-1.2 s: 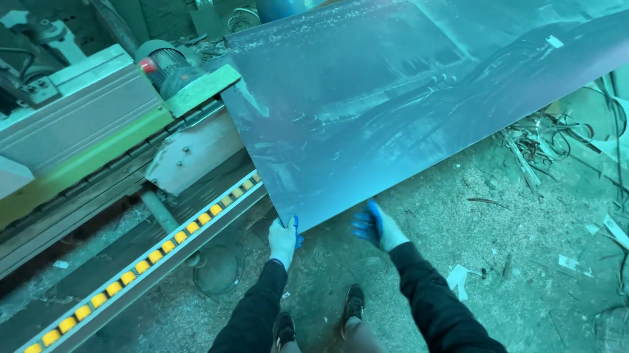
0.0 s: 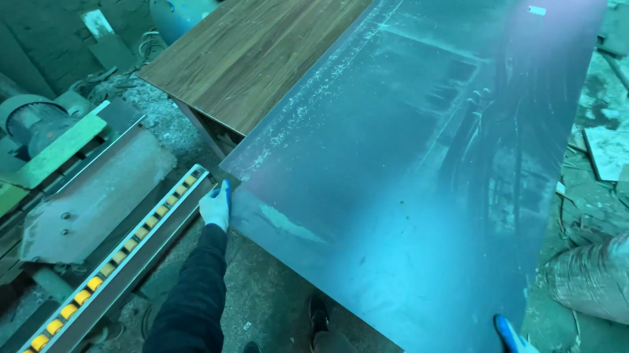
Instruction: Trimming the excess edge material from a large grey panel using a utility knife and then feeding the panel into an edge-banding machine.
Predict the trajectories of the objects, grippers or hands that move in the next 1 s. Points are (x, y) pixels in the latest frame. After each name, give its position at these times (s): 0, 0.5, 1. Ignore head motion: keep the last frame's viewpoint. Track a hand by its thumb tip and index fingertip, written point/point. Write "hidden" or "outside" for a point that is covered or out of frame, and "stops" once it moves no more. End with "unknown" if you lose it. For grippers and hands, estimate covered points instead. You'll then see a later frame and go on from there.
large grey panel: (442, 137) (548, 213) (437, 185)
left hand: (229, 184)/(224, 191) (296, 235)/(294, 246) (345, 284)/(348, 307)

